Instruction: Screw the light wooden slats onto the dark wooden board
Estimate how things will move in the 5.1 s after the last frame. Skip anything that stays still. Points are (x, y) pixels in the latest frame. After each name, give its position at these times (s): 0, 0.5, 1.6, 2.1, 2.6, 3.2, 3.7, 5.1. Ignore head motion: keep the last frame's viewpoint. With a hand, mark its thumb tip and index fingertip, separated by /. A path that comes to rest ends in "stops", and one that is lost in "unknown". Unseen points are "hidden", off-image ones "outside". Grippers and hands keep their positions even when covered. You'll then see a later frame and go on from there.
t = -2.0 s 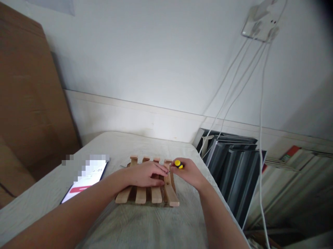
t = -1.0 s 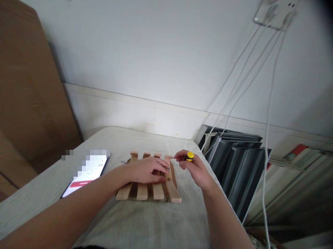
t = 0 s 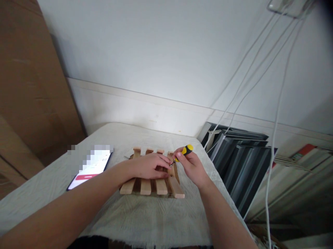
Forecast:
yellow and black screwdriver: (183, 153) (182, 154) (183, 151) (178, 151) (177, 147) (179, 150) (176, 147) (178, 147)
left hand: (169, 177)/(172, 179) (169, 177)/(172, 178) (181, 153)/(186, 149) (181, 151)/(185, 146) (183, 149)/(182, 143) (182, 153)/(183, 153) (180, 147)/(183, 142) (179, 148)/(180, 148)
right hand: (176, 153)/(175, 159) (174, 154)/(173, 159) (176, 158)/(174, 158) (175, 156)/(174, 155) (173, 156)/(173, 154) (174, 157)/(173, 153) (175, 157)/(173, 152) (173, 158)/(175, 156)

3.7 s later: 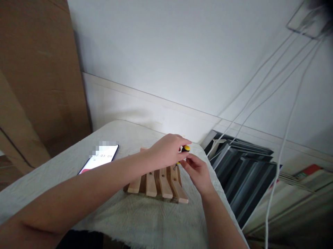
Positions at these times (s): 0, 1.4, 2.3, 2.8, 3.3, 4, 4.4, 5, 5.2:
left hand: (189, 153)/(192, 148) (188, 153)/(188, 153) (188, 152)/(189, 151) (189, 152)/(186, 150) (188, 151)/(189, 147) (185, 149)/(184, 149) (190, 153)/(186, 148) (187, 151)/(185, 151) (189, 152)/(183, 149)

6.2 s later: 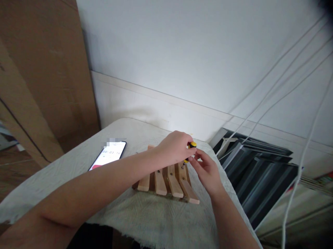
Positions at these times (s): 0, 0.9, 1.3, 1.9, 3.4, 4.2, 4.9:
left hand: (195, 149)/(192, 150) (196, 150)/(193, 147) (199, 153)/(193, 148) (197, 151)/(192, 153) (201, 154)/(198, 151) stops
right hand: (188, 158)/(188, 151) (186, 157)/(192, 155) (187, 159)/(189, 153) (186, 158)/(188, 155) (185, 160)/(187, 158) stops

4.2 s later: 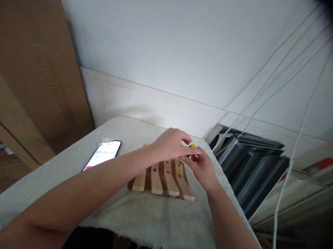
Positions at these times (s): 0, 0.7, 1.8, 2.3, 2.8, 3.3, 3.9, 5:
yellow and black screwdriver: (189, 151) (188, 151) (189, 150) (201, 150) (198, 153) (194, 160) (193, 159) (193, 157)
left hand: (195, 150)/(191, 146) (195, 150)/(189, 149) (195, 137)/(193, 137) (172, 110)/(172, 112) (126, 149)/(131, 149) (130, 154)/(133, 157) (129, 138)/(130, 134) (183, 172)/(182, 171)
right hand: (181, 156)/(185, 154) (183, 156)/(184, 156) (184, 153)/(186, 153) (202, 146)/(200, 147) (198, 150)/(196, 150) (193, 154)/(190, 156) (192, 152)/(188, 155) (192, 148)/(184, 151)

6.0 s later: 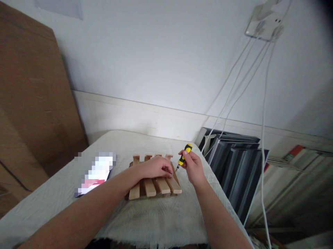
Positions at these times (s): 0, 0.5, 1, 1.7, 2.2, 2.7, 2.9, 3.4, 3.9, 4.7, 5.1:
yellow and black screwdriver: (184, 156) (181, 157) (179, 157) (179, 156) (177, 156) (175, 156) (175, 156) (174, 156) (173, 155) (176, 156) (176, 156)
left hand: (171, 177)/(172, 177) (171, 176)/(169, 177) (171, 177)/(169, 177) (171, 176)/(169, 177) (176, 170)/(171, 166) (177, 158)/(176, 151) (178, 159)/(175, 157) (177, 156)/(176, 154) (176, 155)/(175, 147) (178, 159)/(177, 150) (176, 156)/(178, 151)
right hand: (184, 151)/(179, 156) (179, 153)/(176, 157) (176, 157)/(173, 159) (176, 155)/(174, 158) (174, 158)/(171, 160) (171, 161)/(170, 161) (171, 162)/(170, 164) (172, 161)/(169, 163) (171, 162)/(171, 163) (171, 163)/(171, 160) (172, 163)/(169, 164)

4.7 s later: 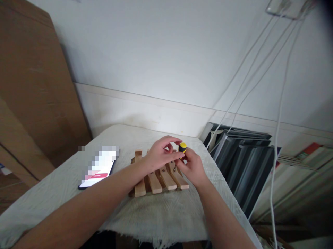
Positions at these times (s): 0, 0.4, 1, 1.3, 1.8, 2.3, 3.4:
yellow and black screwdriver: (181, 151) (180, 151) (178, 150) (179, 150) (175, 149) stops
left hand: (184, 154)/(182, 145) (181, 151)/(183, 146) (179, 149)/(183, 143) (181, 152)/(179, 145) (178, 148)/(178, 144) (176, 147)/(176, 144) (174, 146)/(173, 143)

